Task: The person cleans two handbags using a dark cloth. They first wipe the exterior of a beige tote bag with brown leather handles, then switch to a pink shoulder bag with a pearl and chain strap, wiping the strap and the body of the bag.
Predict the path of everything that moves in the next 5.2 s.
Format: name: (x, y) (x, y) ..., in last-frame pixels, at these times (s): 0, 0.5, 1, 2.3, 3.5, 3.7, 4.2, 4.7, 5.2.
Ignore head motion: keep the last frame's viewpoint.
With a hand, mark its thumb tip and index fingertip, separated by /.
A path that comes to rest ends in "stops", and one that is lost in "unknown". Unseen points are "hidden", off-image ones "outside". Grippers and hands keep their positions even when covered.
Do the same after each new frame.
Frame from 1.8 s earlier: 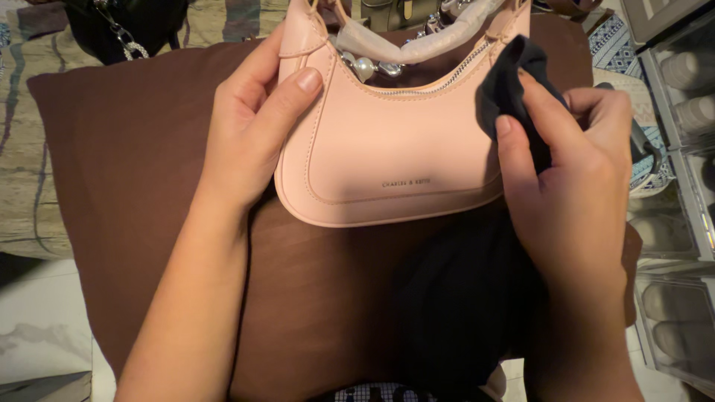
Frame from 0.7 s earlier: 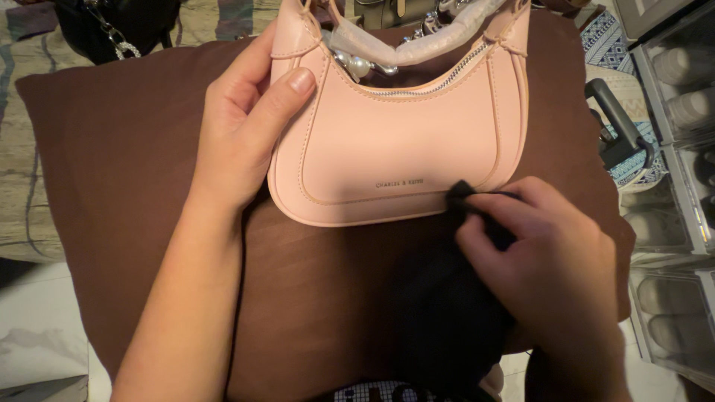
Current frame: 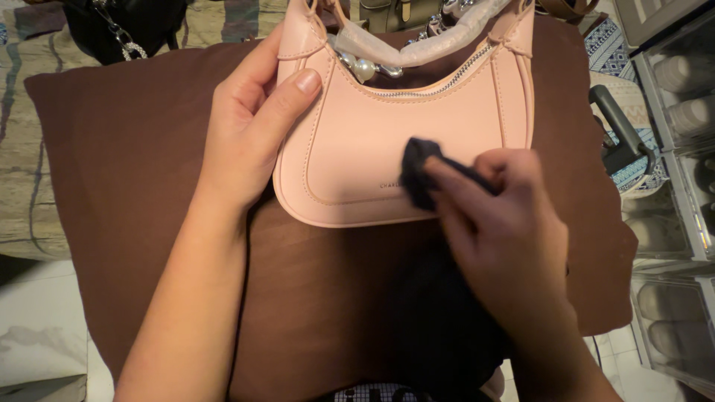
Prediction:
dark cloth: (447, 299) (457, 285) (434, 314) (438, 335) (467, 290) (474, 283) (481, 278) (475, 272) (480, 283)
right hand: (440, 197)/(437, 165) (477, 158)/(474, 118) (376, 181)/(353, 141) (342, 229)/(312, 212) (496, 202)/(494, 188) (527, 185)/(525, 174) (542, 143)/(542, 110) (524, 123)/(525, 85) (533, 165)/(535, 134)

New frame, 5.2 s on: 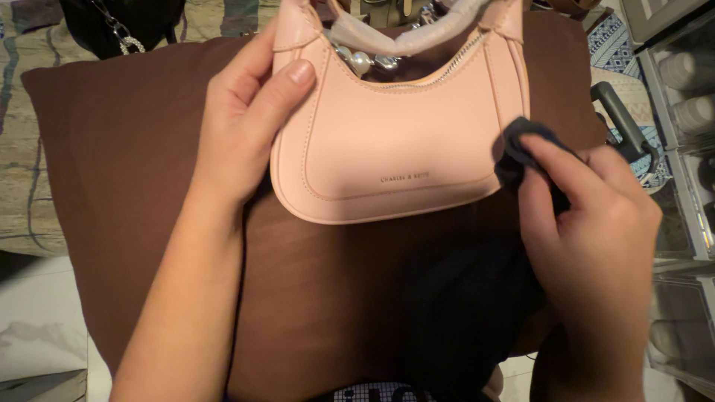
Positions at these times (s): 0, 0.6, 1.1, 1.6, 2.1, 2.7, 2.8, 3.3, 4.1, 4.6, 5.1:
pink shoulder bag: (399, 131) (366, 135) (387, 130) (396, 131) (402, 115) (434, 117) (441, 120) (400, 133) stops
dark cloth: (478, 281) (438, 304) (439, 298) (443, 296) (433, 332) (434, 322) (432, 321) (439, 341) (435, 334) (452, 292) (447, 292)
left hand: (305, 71)/(309, 19) (306, 74)/(309, 17) (305, 73)/(305, 20) (304, 70)/(307, 17) (294, 64)/(305, 18) (266, 50)/(306, 19) (264, 48)/(305, 19) (283, 65)/(308, 22) (308, 82)/(304, 21) stops
right hand: (531, 164)/(533, 133) (410, 162)/(401, 110) (431, 175)/(421, 131) (432, 159)/(440, 112) (331, 179)/(329, 112) (336, 151)/(328, 87) (328, 146)/(327, 70) (327, 238)/(318, 204) (371, 218)/(363, 195) (439, 179)/(444, 156) (436, 170)/(447, 153)

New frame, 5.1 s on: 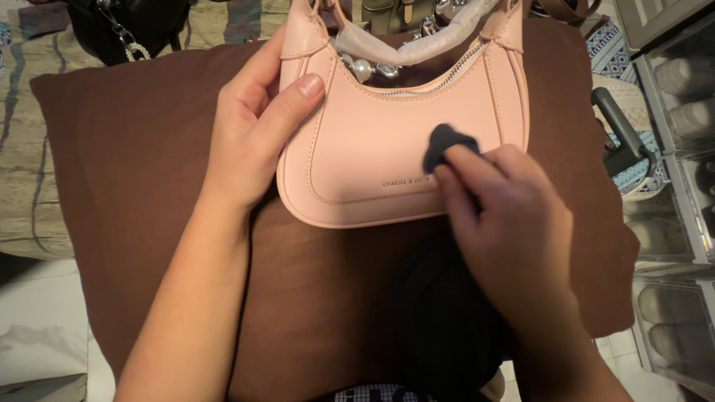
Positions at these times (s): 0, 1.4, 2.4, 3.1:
pink shoulder bag: (402, 134) (380, 136) (401, 133) (404, 135)
dark cloth: (449, 293) (439, 294) (465, 275) (471, 281)
right hand: (439, 171)/(450, 154) (413, 156)/(410, 123) (495, 115)/(507, 75) (527, 162)/(535, 168)

